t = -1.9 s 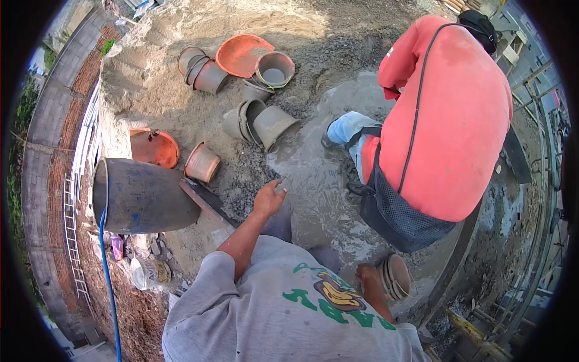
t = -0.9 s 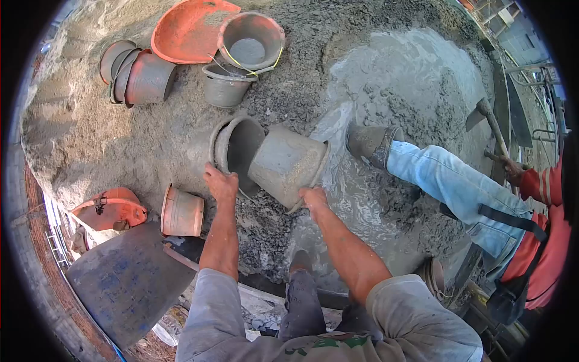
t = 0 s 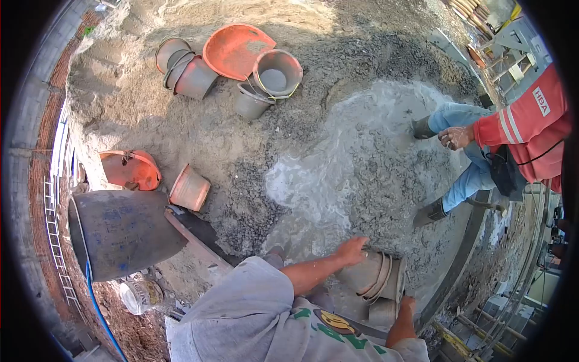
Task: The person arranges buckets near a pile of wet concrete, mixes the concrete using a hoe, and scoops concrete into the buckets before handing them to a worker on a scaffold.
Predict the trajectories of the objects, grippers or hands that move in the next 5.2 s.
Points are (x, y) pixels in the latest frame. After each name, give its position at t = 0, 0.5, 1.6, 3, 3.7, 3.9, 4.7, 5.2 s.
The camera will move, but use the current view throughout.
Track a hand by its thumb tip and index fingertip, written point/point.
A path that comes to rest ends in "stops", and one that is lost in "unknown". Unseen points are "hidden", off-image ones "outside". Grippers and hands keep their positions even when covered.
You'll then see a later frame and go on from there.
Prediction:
stack of cement-coated buckets: (371, 274) hidden (356, 275) stops
wide gray bucket: (387, 303) hidden hidden (386, 290) stops
nested gray buckets with wire handles: (192, 76) (192, 76) (186, 79) (288, 269) stops
orange-stained bucket with yellow handle: (173, 54) (173, 54) (180, 62) (284, 174) stops
small gray bucket: (252, 101) (252, 101) (252, 101) (252, 101) (249, 101) (255, 98) (276, 216) (324, 241)
orange-rimmed bucket with yellow handle: (277, 73) (277, 73) (277, 73) (277, 73) (269, 69) (268, 63) (227, 175) (257, 251)
left hand: (365, 253)/(365, 236) (130, 137)/(134, 139) (180, 78)/(181, 79) (357, 218)/(361, 220) (252, 86)/(237, 94) (244, 100)/(232, 102) (298, 214)/(284, 229) (404, 146)/(403, 151)
right hand: (405, 295)/(406, 297) (317, 136)/(323, 132) (157, 58)/(157, 50) (248, 119)/(239, 115) (268, 52)/(257, 51) (264, 47)/(259, 50) (220, 147)/(211, 150) (280, 181)/(272, 188)

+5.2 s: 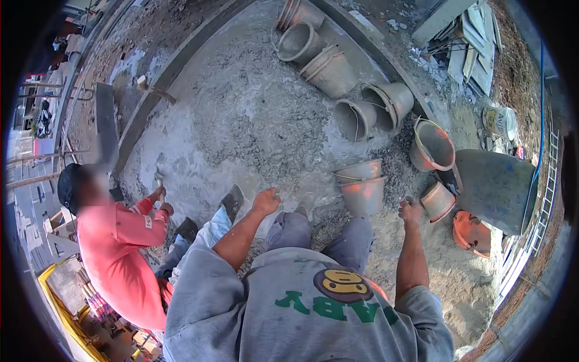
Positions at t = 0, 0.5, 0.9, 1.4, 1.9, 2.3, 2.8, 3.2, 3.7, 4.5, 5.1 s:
left hand: (279, 199)/(277, 191) (278, 185)/(274, 181) (263, 160)/(258, 156) (286, 126)/(282, 120) (240, 142)/(239, 138) (223, 155)/(221, 152) (224, 174)/(224, 172) (256, 149)/(253, 143) (241, 147)/(239, 142) (181, 76)/(186, 78) (151, 81)/(153, 81)
right hand: (401, 202)/(405, 197) (392, 180)/(394, 177) (402, 191)/(400, 193) (391, 180)/(390, 183) (403, 154)/(402, 154) (382, 134)/(381, 133) (399, 159)/(398, 160) (395, 151)/(395, 150) (397, 160)/(396, 160) (323, 104)/(327, 106) (271, 58)/(282, 59)

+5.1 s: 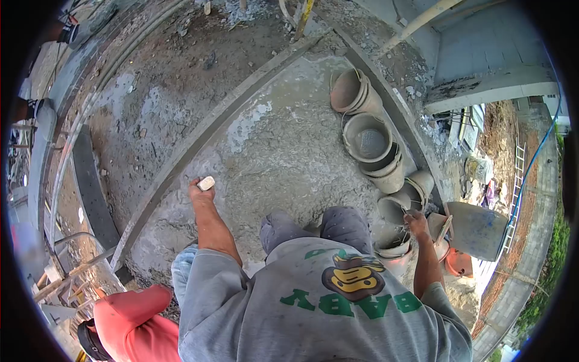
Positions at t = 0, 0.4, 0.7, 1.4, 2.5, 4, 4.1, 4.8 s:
wooden-handled hoe: (205, 185) (243, 174) (345, 189) (359, 255) (315, 241) (308, 243) (319, 263) (330, 194)
left hand: (195, 177)/(197, 175) (247, 186)/(246, 184) (327, 224)/(321, 208) (343, 232)/(343, 225) (296, 204)/(291, 191) (293, 201)/(293, 191) (316, 229)/(317, 221) (308, 176)/(304, 163)
right hand: (406, 217)/(407, 213) (380, 270)/(378, 274) (368, 234)/(363, 236) (370, 256)/(368, 255) (325, 236)/(323, 236) (318, 243)/(315, 241) (327, 270)/(325, 269) (337, 194)/(334, 194)

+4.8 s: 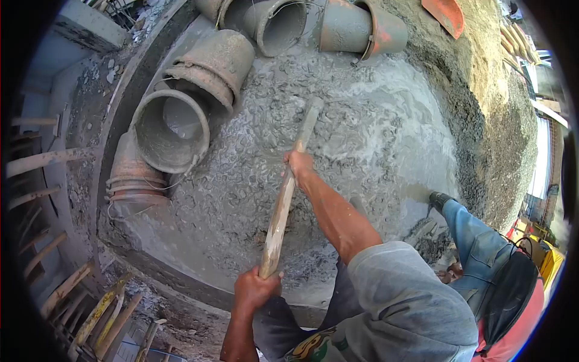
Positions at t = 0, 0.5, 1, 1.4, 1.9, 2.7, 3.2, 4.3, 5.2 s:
orange-stained bucket with yellow handle: (385, 31) (385, 31) (385, 31) (385, 31) (385, 31) (385, 31) (385, 31) (388, 26) (411, 46)
wooden-handled hoe: (292, 176) (310, 262) (302, 148) (257, 251) (398, 170) (273, 235) (357, 213) (397, 69) (397, 69)
left hand: (282, 275)/(264, 274) outside/(296, 361) (300, 227)/(286, 229) (295, 336)/(291, 341) (366, 246)/(353, 239) (272, 326)/(260, 325) (319, 323)/(301, 319) (356, 83)/(350, 86) (388, 89)/(388, 102)
right hand: (286, 157)/(287, 158) (299, 259)/(300, 259) (295, 115)/(297, 117) (244, 239)/(251, 238) (400, 150)/(399, 152) (266, 218)/(268, 220) (351, 207)/(350, 210) (393, 46)/(400, 31) (448, 54)/(445, 47)

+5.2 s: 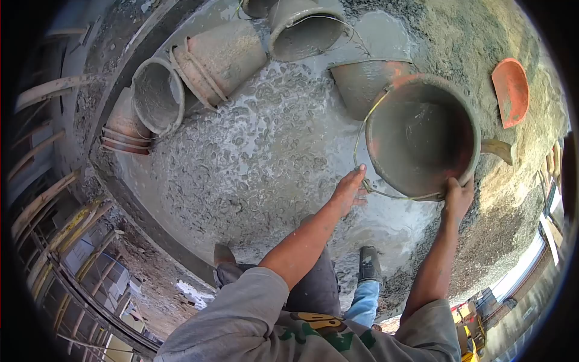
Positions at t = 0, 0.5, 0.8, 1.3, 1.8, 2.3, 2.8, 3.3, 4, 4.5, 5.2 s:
wide gray bucket: (158, 96) (158, 96) (158, 96) (158, 96) (158, 96) (158, 96) (158, 96) (158, 96) (158, 96) (158, 96) (179, 158)
orange-stained bucket with yellow handle: (422, 136) (334, 150) (314, 161) (228, 182) (191, 214) (178, 220) (139, 270) (81, 345) hidden hidden hidden
left hand: (362, 166)/(360, 173) (279, 151)/(275, 149) (276, 160)/(281, 163) (210, 216)/(206, 223) (175, 246)/(180, 247) (179, 252)/(181, 243) (134, 291)/(138, 288) (99, 325)/(92, 315) (98, 322)/(97, 311) (161, 157)/(164, 162) (119, 191)/(142, 190)
right hand: (452, 178)/(458, 164) (319, 178)/(346, 164) (326, 169)/(359, 162) (248, 200)/(265, 187) (224, 218)/(225, 218) (187, 222)/(198, 223) (125, 262)/(131, 260) unknown

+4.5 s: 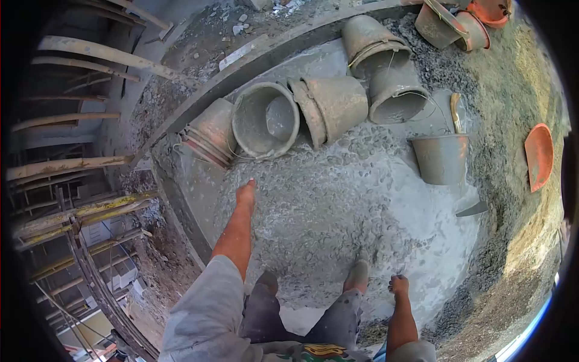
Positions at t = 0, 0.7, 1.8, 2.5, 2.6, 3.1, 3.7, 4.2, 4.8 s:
wide gray bucket: (266, 120) (279, 184) (298, 218) (207, 262) (189, 271) (88, 307) hidden hidden hidden
gray bucket with orange patch: (441, 157) (441, 157) (441, 157) (441, 157) (441, 157) (441, 157) (441, 157) (446, 157) (437, 185)
left hand: (253, 178)/(249, 184) (250, 193)/(268, 200) (267, 251)/(266, 258) (152, 289)/(164, 288) (125, 298)/(137, 297) unknown
right hand: (392, 276)/(392, 278) (315, 193)/(325, 189) (303, 245)/(316, 229) (231, 273)/(237, 260) (203, 284)/(207, 269) (75, 337)/(73, 318) (366, 290)/(372, 287) (421, 148)/(428, 140) (446, 211)/(456, 199)

